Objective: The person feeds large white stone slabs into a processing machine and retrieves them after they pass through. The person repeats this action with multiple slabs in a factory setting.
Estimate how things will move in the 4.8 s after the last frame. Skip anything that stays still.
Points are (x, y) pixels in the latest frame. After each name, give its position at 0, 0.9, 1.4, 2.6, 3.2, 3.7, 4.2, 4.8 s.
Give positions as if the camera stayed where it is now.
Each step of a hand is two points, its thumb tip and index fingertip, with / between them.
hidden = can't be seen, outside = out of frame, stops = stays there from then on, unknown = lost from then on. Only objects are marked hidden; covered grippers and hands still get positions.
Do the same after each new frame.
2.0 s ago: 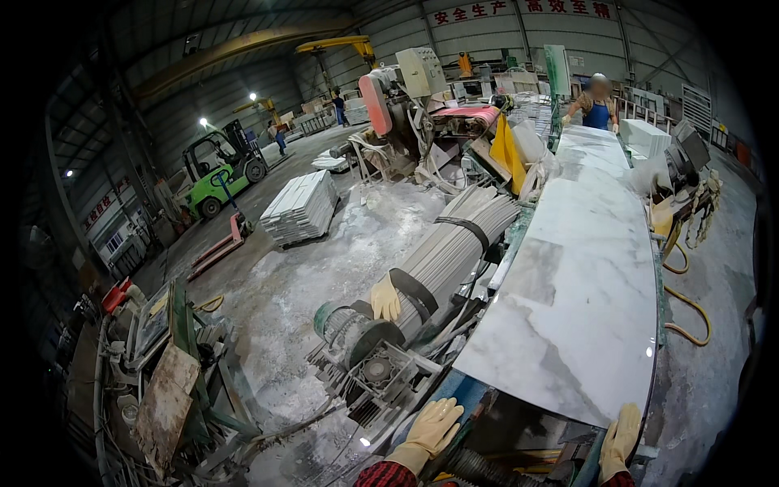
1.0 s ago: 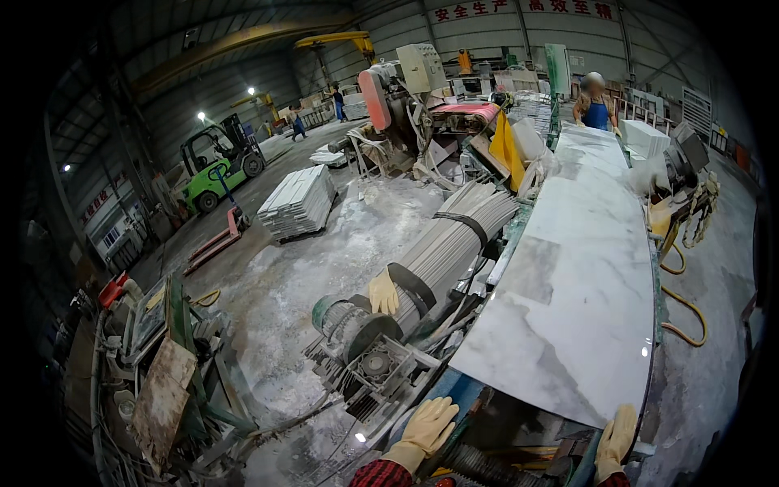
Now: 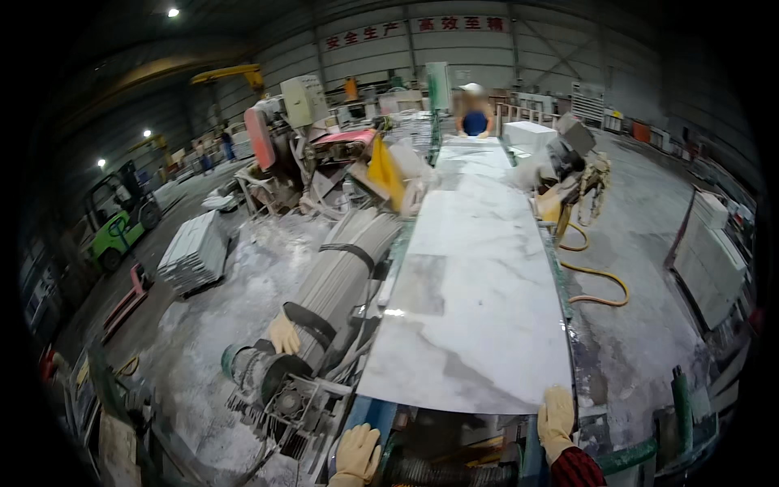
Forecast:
left hand: (381, 447)/(379, 435) (390, 414)/(387, 397) (387, 415)/(383, 398) (387, 420)/(382, 401) (386, 422)/(381, 403) (385, 424)/(380, 406) stops
right hand: (544, 409)/(550, 392) (549, 410)/(552, 402) (549, 410)/(552, 396) (551, 415)/(555, 402) stops

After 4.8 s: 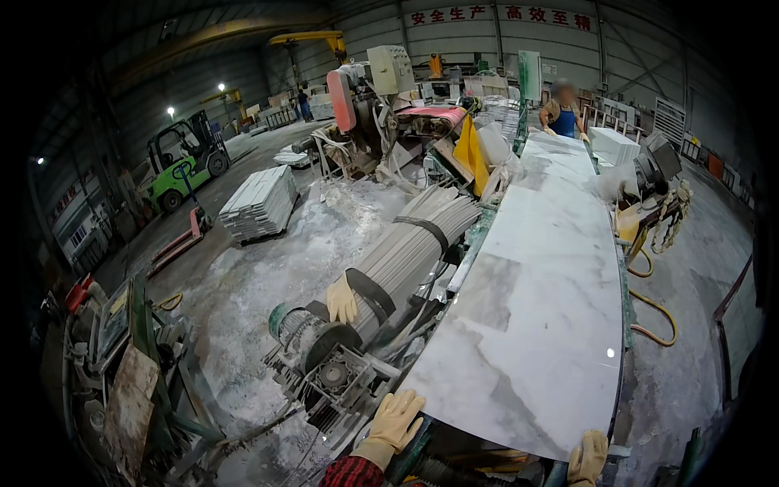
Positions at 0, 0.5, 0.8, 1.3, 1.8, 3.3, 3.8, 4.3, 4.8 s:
left hand: (421, 419)/(422, 400) (420, 421)/(421, 402) (419, 422)/(419, 404) (419, 424)/(419, 405) (417, 426)/(416, 407) (412, 431)/(413, 413) (411, 433)/(411, 416) stops
right hand: (578, 447)/(587, 434) (578, 448)/(586, 436) (576, 449)/(585, 436) (579, 453)/(586, 439) (575, 453)/(584, 440) (573, 461)/(583, 447) stops

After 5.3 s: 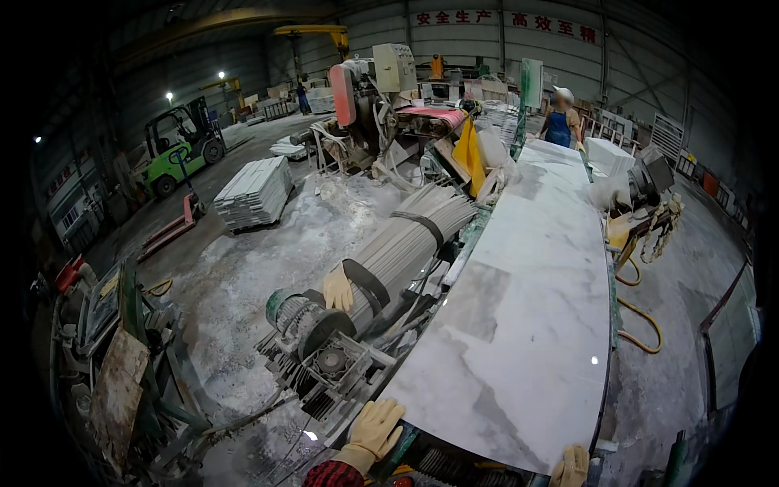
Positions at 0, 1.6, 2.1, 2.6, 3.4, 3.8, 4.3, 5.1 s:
white marble slab with grey vein: (502, 401) (502, 401) (502, 401) (488, 401) (462, 468) outside outside hidden
left hand: (402, 427)/(403, 410) (399, 429)/(399, 410) (389, 447)/(387, 429) (389, 446)/(386, 428) (469, 439)/(473, 416) (462, 461)/(452, 441) (600, 484)/(583, 475) unknown
right hand: (565, 461)/(571, 449) (563, 463)/(568, 452) (519, 482)/(520, 469) (482, 450)/(476, 444) outside outside outside unknown

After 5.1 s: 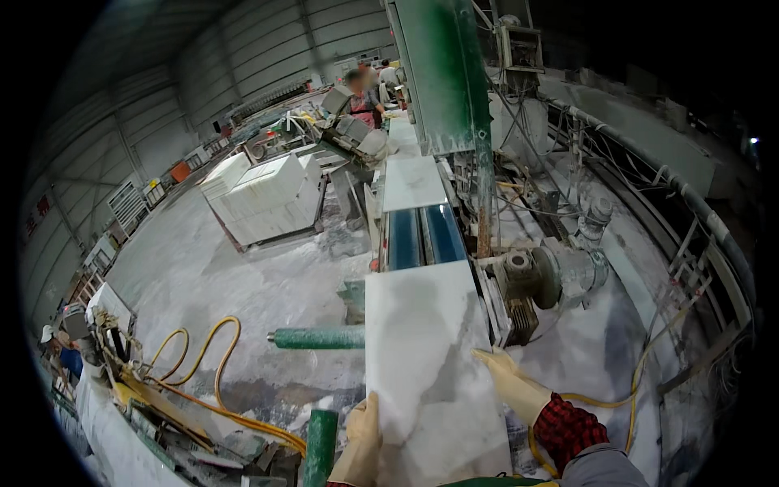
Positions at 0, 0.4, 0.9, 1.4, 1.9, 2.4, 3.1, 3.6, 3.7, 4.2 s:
white marble slab with grey vein: (428, 371) (412, 310) (413, 269) (411, 249) (407, 235) (409, 239) (418, 248) (418, 248) (418, 248) hidden
left hand: (370, 394)/(373, 403) (379, 354)/(375, 364) (383, 377)/(387, 383) (389, 358)/(397, 369) (389, 342)/(394, 344) (387, 331)/(400, 339) (325, 387)/(338, 391) outside outside unknown
right hand: (478, 356)/(470, 352) (469, 335)/(468, 325) (476, 373)/(473, 380) (478, 346)/(468, 367) (475, 326)/(463, 346) (473, 324)/(464, 340) (449, 312)/(442, 331) (375, 446)/(382, 466) (364, 458)/(374, 475) outside

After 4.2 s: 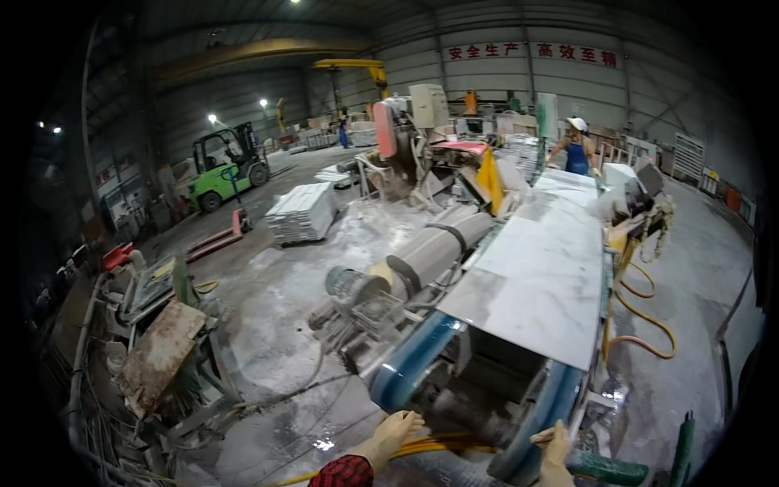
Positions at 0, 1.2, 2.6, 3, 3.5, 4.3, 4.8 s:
left hand: (414, 412)/(420, 419) (425, 345)/(421, 336) (444, 349)/(443, 333) (443, 350)/(442, 334) stops
right hand: (564, 419)/(545, 436) (559, 376)/(567, 364) (568, 382)/(574, 370) (567, 381)/(574, 369) (567, 380)/(574, 369) (565, 386)/(573, 373) (565, 387)/(573, 375)

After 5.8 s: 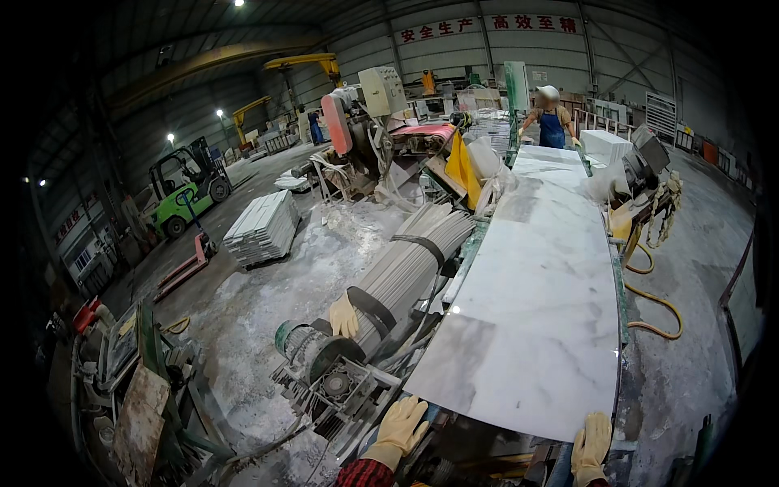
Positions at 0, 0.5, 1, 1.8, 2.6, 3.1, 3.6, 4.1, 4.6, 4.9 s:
left hand: (428, 422)/(424, 404) (426, 425)/(423, 406) (426, 426)/(422, 407) (424, 429)/(420, 410) (423, 431)/(419, 413) (422, 434)/(418, 415) (421, 435)/(417, 417) (420, 438)/(416, 419) (419, 440)/(416, 422) (423, 423)/(421, 402)
right hand: (582, 435)/(592, 419) (583, 437)/(591, 420) (582, 439)/(591, 421) (581, 442)/(591, 424) (580, 441)/(590, 426) (580, 444)/(589, 428) (580, 445)/(589, 429) (578, 449)/(589, 432) stops

